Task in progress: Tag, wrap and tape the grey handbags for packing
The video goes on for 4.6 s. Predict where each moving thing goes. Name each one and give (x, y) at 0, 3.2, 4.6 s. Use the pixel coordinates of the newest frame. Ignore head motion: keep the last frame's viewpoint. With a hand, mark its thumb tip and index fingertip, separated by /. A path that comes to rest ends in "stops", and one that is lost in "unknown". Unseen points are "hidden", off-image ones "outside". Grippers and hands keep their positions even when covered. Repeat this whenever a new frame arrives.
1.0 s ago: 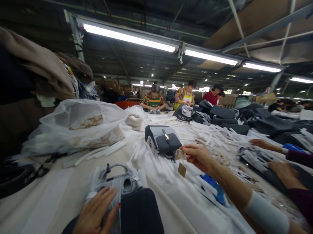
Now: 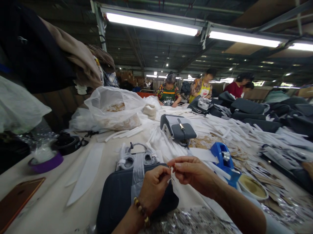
grey handbag with white band: (133, 189) (140, 172) (142, 182)
brown paper hang tag: (174, 183) hidden (140, 150)
left hand: (171, 174)/(172, 181) (139, 148)/(141, 149) (141, 156)/(145, 156)
right hand: (174, 166)/(169, 165) (148, 144)/(143, 143) (140, 151)/(145, 152)

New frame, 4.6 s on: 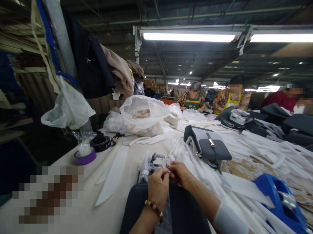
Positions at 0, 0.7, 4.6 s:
left hand: (167, 172)/(171, 174) (166, 161)/(163, 165) outside
right hand: (164, 165)/(170, 167) (166, 166)/(171, 172) (229, 223)/(219, 218)

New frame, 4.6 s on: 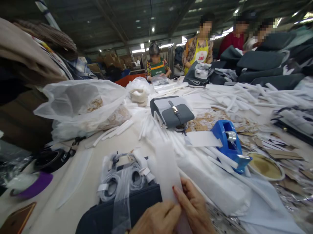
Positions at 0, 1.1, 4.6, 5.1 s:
grey handbag with white band: (122, 201) (131, 179) (126, 205) (113, 206)
white foam wrapping strip: (169, 172) (181, 186) hidden hidden
left hand: (165, 217)/(178, 207) (156, 206)/(154, 197) (98, 221)/(95, 203) (99, 223)/(96, 196)
right hand: (180, 186)/(176, 182) (191, 200)/(186, 203) unknown

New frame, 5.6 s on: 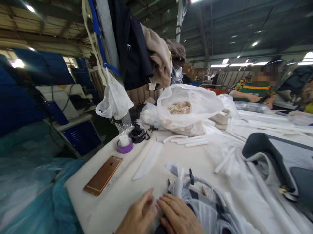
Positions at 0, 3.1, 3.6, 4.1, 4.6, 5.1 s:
grey handbag with white band: (201, 211) (188, 215) (192, 215) (173, 227) (169, 222) (180, 220)
white foam wrapping strip: hidden (176, 193) (175, 185) (167, 201) (157, 223) (165, 214)
left hand: (154, 205)/(155, 189) (177, 215)/(177, 222) (178, 199)/(178, 211) unknown
right hand: (162, 219)/(158, 204) (172, 214)/(171, 222) (171, 214)/(171, 225) (166, 208)/(164, 186) (168, 209)/(163, 194) (164, 206)/(161, 197)

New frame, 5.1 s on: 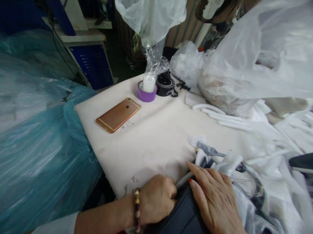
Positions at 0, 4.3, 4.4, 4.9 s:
grey handbag with white band: (210, 201) outside stops
grey handbag with buckle: (302, 162) (302, 162) (302, 162) outside
left hand: (181, 202)/(168, 208) (202, 160)/(188, 171) (212, 162)/(196, 154) (232, 212)/(225, 167)
right hand: (193, 180)/(187, 166) outside outside outside

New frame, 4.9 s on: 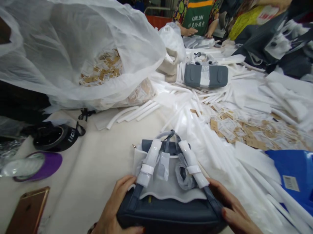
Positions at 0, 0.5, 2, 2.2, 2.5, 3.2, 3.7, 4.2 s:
grey handbag with buckle: (170, 192) outside outside outside outside outside outside outside
left hand: (138, 226)/(134, 181) outside (163, 231)/(151, 231) unknown
right hand: (224, 208)/(199, 181) outside outside/(210, 231) outside/(206, 220) outside/(204, 217) (205, 228)/(201, 212) outside/(210, 233) (207, 227)/(210, 228)

